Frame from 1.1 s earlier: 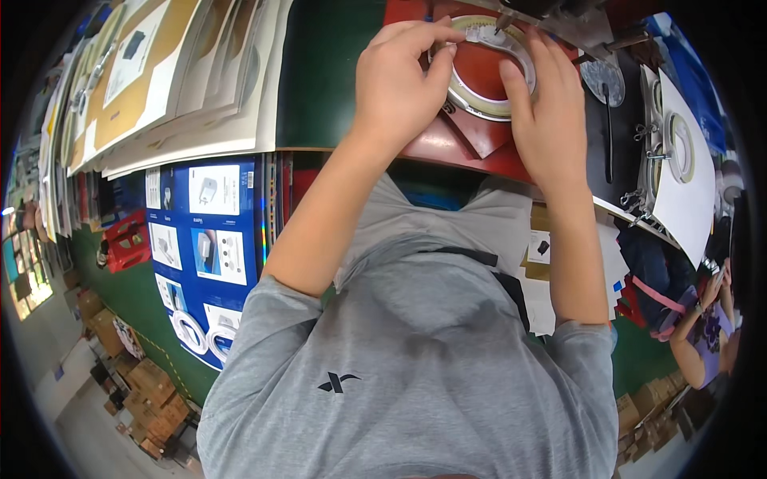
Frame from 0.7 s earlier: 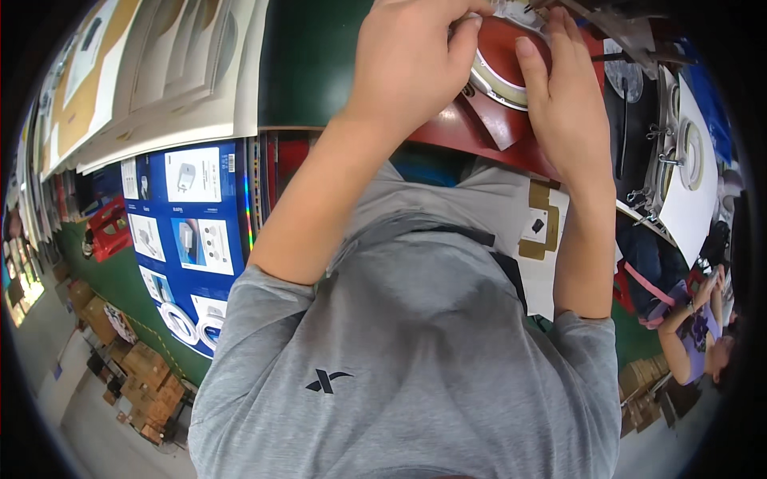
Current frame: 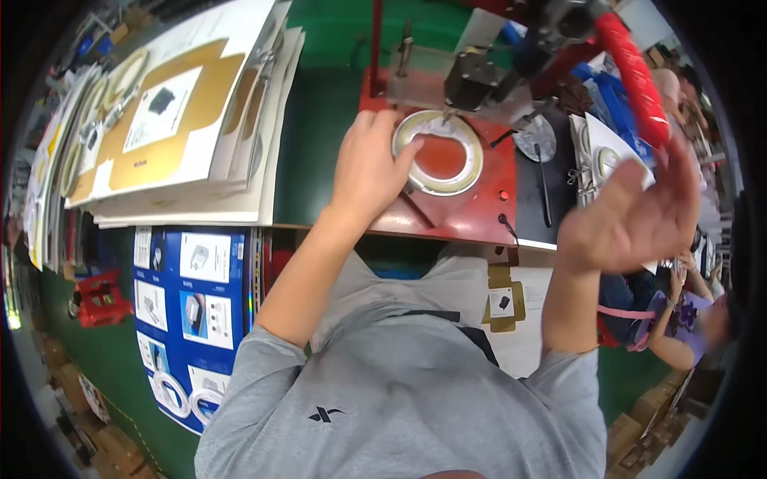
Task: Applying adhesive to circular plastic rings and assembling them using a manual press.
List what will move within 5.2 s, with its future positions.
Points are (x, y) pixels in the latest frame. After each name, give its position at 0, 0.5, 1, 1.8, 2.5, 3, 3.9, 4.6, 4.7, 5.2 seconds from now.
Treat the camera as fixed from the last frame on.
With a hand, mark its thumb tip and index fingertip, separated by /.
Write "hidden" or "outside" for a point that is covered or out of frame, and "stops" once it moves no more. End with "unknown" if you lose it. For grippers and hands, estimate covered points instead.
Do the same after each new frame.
beige and white ring assembly with gear: (437, 152) (438, 154) (467, 223) (643, 216) (646, 197) stops
white plastic ring: (207, 407) (207, 407) (207, 407) (207, 407) (207, 407) (207, 407) (343, 239) (443, 155) (435, 155) (437, 151)
left hand: (411, 142)/(395, 122) (398, 142)/(379, 130) (421, 230)/(422, 204) (473, 310)/(474, 304) (393, 269)/(386, 272) (188, 360)/(169, 376) (303, 236)/(294, 186) (413, 189)/(420, 175) (410, 191)/(421, 174) (114, 84)/(94, 98)

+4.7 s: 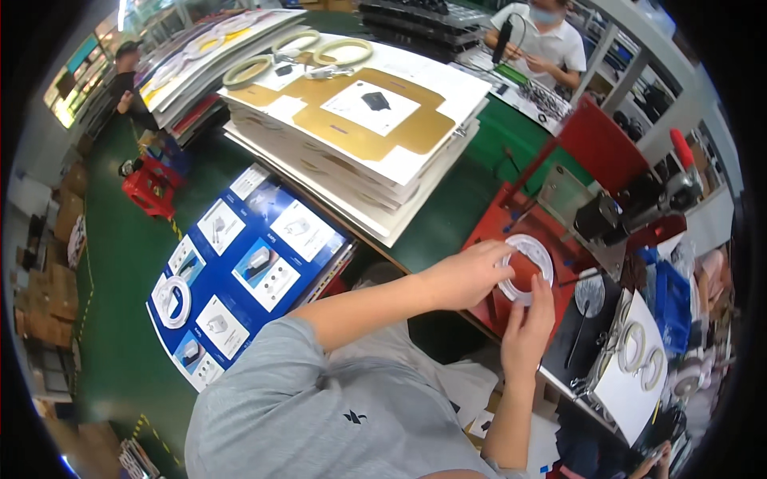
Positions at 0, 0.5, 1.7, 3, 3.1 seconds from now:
beige ring with grey strap and metal clasp: (296, 43) (295, 41) (511, 286) (527, 358) (529, 359)
left hand: (495, 283)/(509, 276) (330, 44)/(303, 38) (465, 239)/(479, 216) (487, 345)/(511, 327) (488, 346)/(512, 328)
right hand: (515, 308)/(532, 282) (459, 348)/(463, 335) (514, 291)/(528, 246) (566, 359)/(541, 386) (567, 360)/(541, 385)

